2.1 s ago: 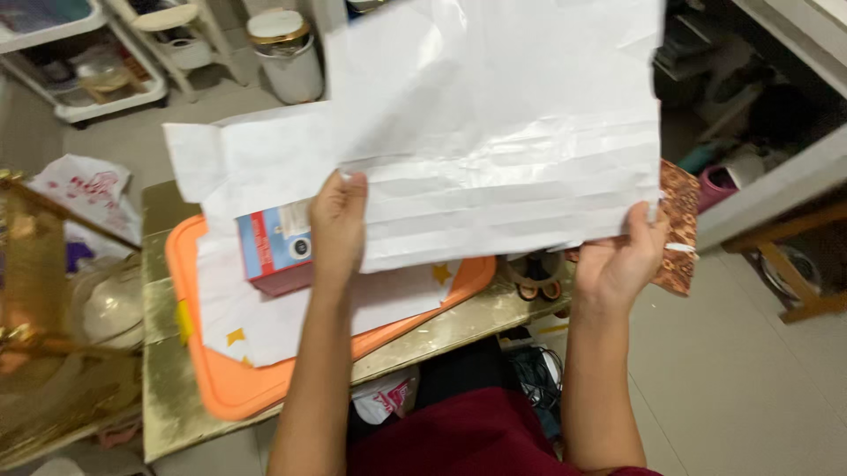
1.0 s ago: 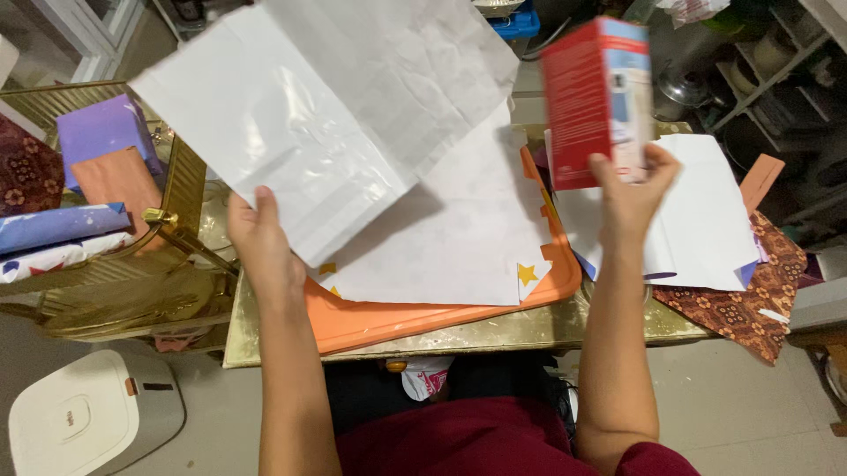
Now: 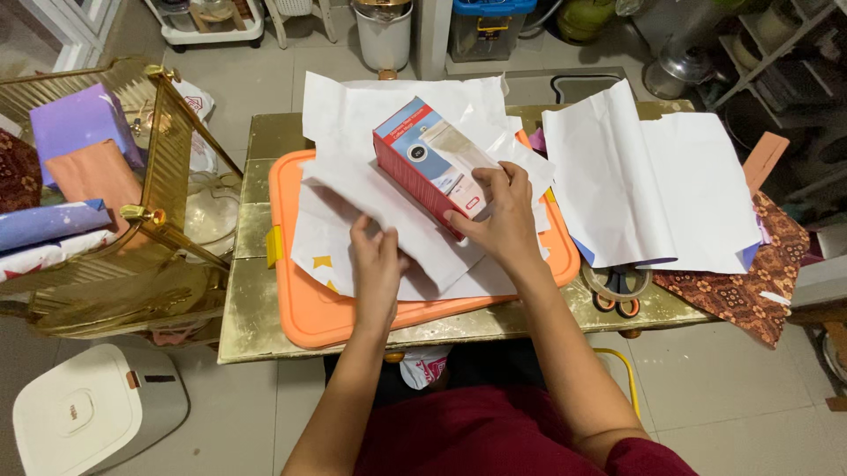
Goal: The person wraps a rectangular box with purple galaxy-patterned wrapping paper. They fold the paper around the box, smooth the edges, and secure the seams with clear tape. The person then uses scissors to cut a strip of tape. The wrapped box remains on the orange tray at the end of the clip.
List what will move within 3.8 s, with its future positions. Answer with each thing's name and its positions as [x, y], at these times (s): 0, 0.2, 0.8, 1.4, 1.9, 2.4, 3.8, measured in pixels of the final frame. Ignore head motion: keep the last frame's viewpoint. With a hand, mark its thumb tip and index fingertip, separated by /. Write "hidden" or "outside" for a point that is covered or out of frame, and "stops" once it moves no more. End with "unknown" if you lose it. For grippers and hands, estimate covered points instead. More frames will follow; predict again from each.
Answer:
red and blue product box: [434, 165] [440, 155] [460, 146] [448, 183] [454, 179] [456, 190] [456, 192]
brown batik wrapping sheet with glossy white back: [417, 212] [415, 177] [448, 175] [445, 211] [450, 209] [452, 226] [455, 249]
left hand: [390, 230]/[374, 215] [441, 212]/[437, 184] [445, 178]/[431, 135] [381, 200]/[372, 218] [379, 188]/[370, 211] [379, 244]/[380, 195] [431, 229]/[463, 201]
right hand: [449, 218]/[481, 174] [463, 215]/[478, 169] [481, 212]/[502, 195] [516, 204]/[520, 198] [520, 200]/[522, 195] [534, 229]/[531, 195] [483, 151]/[479, 129]

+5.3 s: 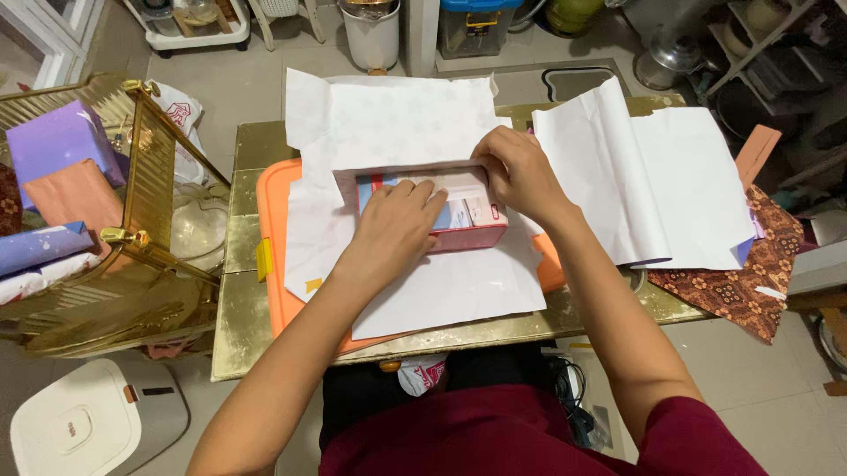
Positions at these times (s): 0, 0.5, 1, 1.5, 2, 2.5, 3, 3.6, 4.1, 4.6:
red and blue product box: [437, 212] [437, 215] [437, 218] [437, 221] [426, 219] [451, 211] [444, 208] [448, 213] stops
brown batik wrapping sheet with glossy white back: [443, 258] [444, 261] [445, 263] [438, 266] [434, 236] [451, 227] [445, 228] [447, 236] [439, 220] [446, 265]
left hand: [432, 247]/[441, 191] [421, 253]/[420, 179] [418, 252]/[416, 185] [419, 249]/[415, 189] [428, 242]/[415, 201] [418, 237]/[414, 189] [416, 244]/[414, 191] [419, 243]/[416, 189] [445, 256]/[447, 192] [456, 262]/[473, 175]
right hand: [486, 160]/[483, 160] [496, 181]/[495, 162] [496, 199]/[490, 167] [454, 325]/[451, 308] [463, 226]/[463, 222] [547, 177]/[535, 186] [508, 205]/[502, 191] [504, 237]/[503, 185] [508, 246]/[505, 177] [641, 218]/[692, 206]

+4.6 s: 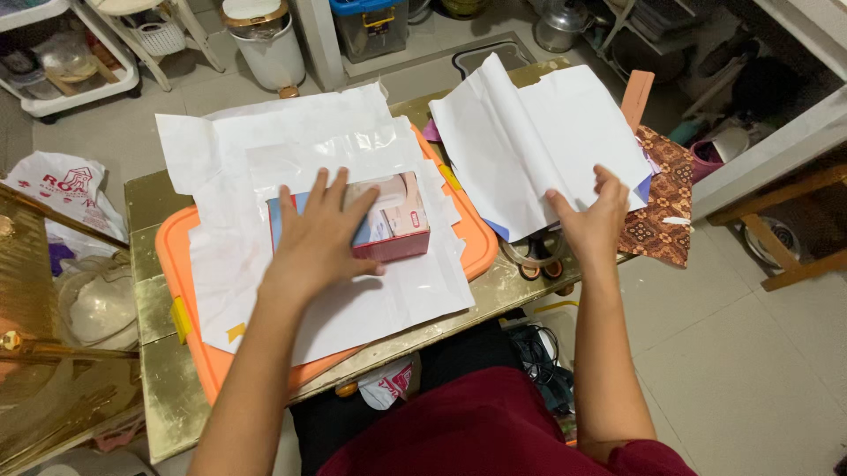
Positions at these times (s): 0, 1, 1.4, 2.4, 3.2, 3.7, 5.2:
large purple galaxy wrapping paper with white back: [543, 145] [352, 125] [356, 129] [344, 133] [419, 93] [430, 81] [601, 164]
small blue-purple paper scrap with white back: hidden [517, 156] [515, 169] [373, 114] [505, 88] [529, 64] [543, 133]
brown batik wrapping sheet with white tear: [658, 205] [658, 205] [658, 205] [658, 205] [627, 194] [781, 148] [586, 192]
left hand: [381, 275]/[377, 184] [317, 162]/[291, 139] [329, 165]/[279, 128] [341, 166]/[327, 144] [443, 142]/[430, 105] [458, 121]/[440, 83] [482, 146]/[485, 150]
right hand: [553, 190]/[595, 168] [486, 182]/[500, 154] [563, 177]/[572, 165] [547, 174]/[568, 155] [673, 211]/[698, 214] [832, 200]/outside [654, 212]/[667, 202]

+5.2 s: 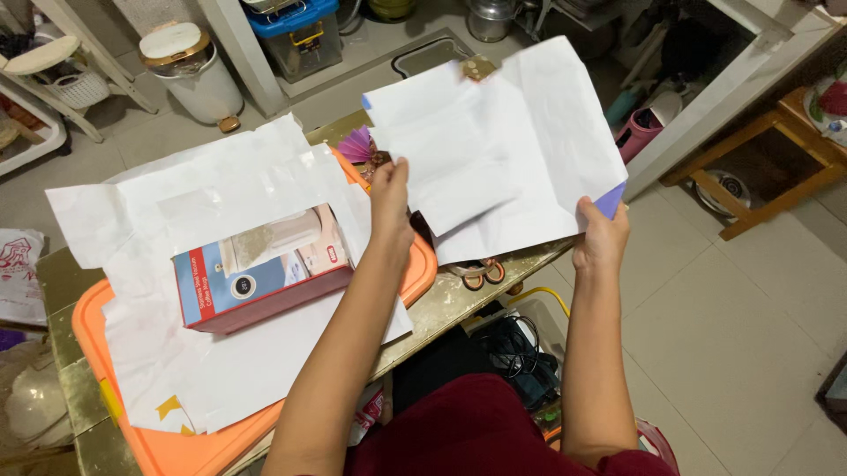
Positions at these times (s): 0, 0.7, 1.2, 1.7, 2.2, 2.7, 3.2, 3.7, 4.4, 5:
red and blue product box: [262, 270] [262, 270] [262, 270] [262, 270] [262, 270] [262, 270] [262, 270] [319, 214] [405, 130] [241, 296]
large purple galaxy wrapping paper with white back: [536, 152] [730, 117] [591, 90] [377, 137] [275, 138] [273, 149] [243, 202] [256, 226] [289, 251] [276, 256]
small blue-purple paper scrap with white back: [443, 145] [489, 153] [344, 242] stops
left hand: [403, 159]/[408, 162] [477, 162]/[421, 140] [446, 160]/[498, 169] [320, 198]/[341, 179] [32, 365]/[24, 367] [245, 332]/[278, 323] [215, 303]/[230, 303] [128, 309]/[134, 289] [172, 270]/[148, 254] [184, 326]/[156, 297]
right hand: [584, 197]/[595, 185] [751, 228]/[786, 216] [599, 191]/[590, 165] [439, 156]/[414, 139] [435, 167]/[443, 135] [419, 190]/[419, 164] [361, 257]/[360, 214] [345, 248]/[362, 174] [470, 184]/[525, 124] [341, 291]/[314, 203]

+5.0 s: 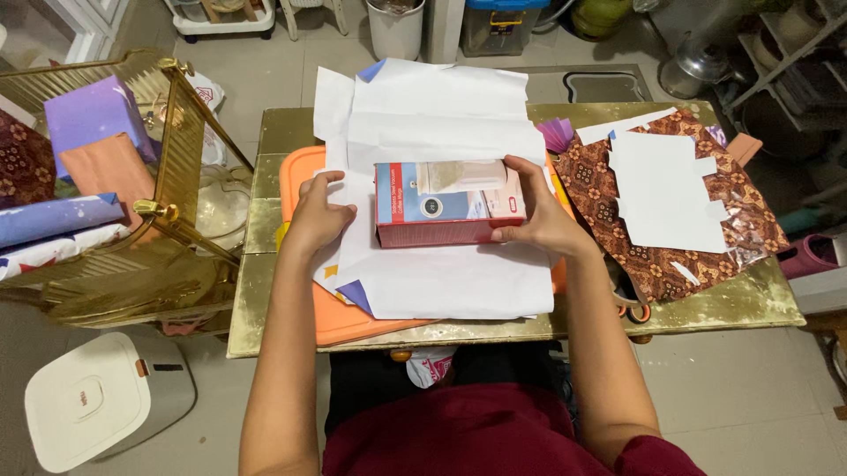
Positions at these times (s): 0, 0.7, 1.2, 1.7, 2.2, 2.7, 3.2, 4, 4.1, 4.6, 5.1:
red and blue product box: [447, 202] [447, 198] [447, 198] [447, 198] [447, 198] [447, 198] [447, 198] [448, 185] [448, 186] [445, 176] [446, 174]
large purple galaxy wrapping paper with white back: [443, 189] [449, 190] [449, 190] [444, 166] [439, 164] [440, 164] [442, 161] [443, 156] [442, 159] [437, 154] [445, 140]
left hand: [354, 209]/[341, 176] [358, 238]/[355, 207] [368, 307]/[368, 282] [369, 258]/[351, 250] [377, 232]/[362, 226] [378, 219]/[364, 220] [400, 223]/[395, 203] [452, 233]/[464, 217] [456, 228]/[465, 212] [454, 220]/[461, 207] [456, 219]/[463, 203]
right hand: [491, 243]/[506, 159] [557, 235]/[563, 204] [548, 300]/[531, 273] [537, 258]/[533, 220] [505, 228]/[506, 219] [506, 219]/[511, 212] [507, 215]/[511, 211] [506, 216]/[508, 208] [507, 217]/[509, 210] [488, 85]/[497, 52] [513, 39]/[514, 31]

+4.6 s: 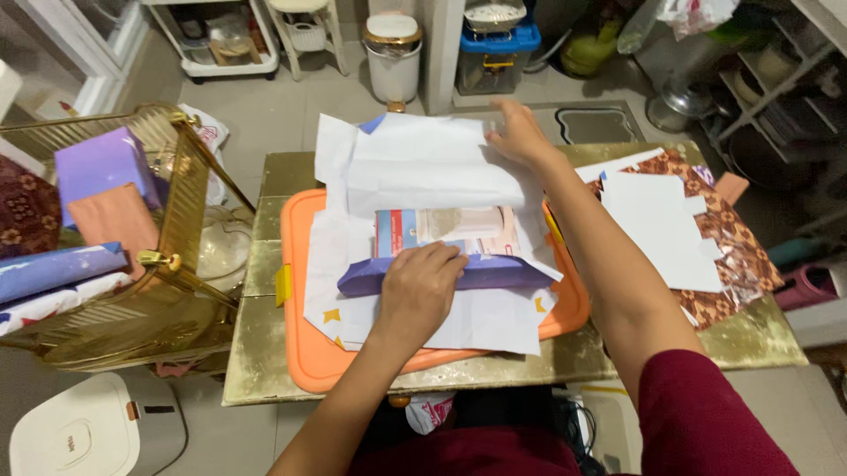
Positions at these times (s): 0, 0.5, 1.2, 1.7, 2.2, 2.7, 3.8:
brown batik wrapping sheet with glossy white back: [483, 320] [483, 320] [483, 320] [483, 320] [483, 320] [475, 327] [450, 343]
large purple galaxy wrapping paper with white back: [437, 202] [445, 193] [441, 266] [441, 243] [439, 251] [436, 250] [447, 245]
left hand: [454, 272]/[461, 260] [456, 272]/[463, 257] [445, 325]/[447, 320] [469, 315]/[460, 276] [436, 292]/[456, 269] [480, 372]/[464, 343] [428, 286]/[425, 230]
right hand: [486, 134]/[493, 104] [508, 98]/[509, 92] [518, 336]/[511, 322] [461, 238]/[445, 192] [474, 276]/[447, 222] [480, 295]/[449, 229] [464, 354]/[444, 295]

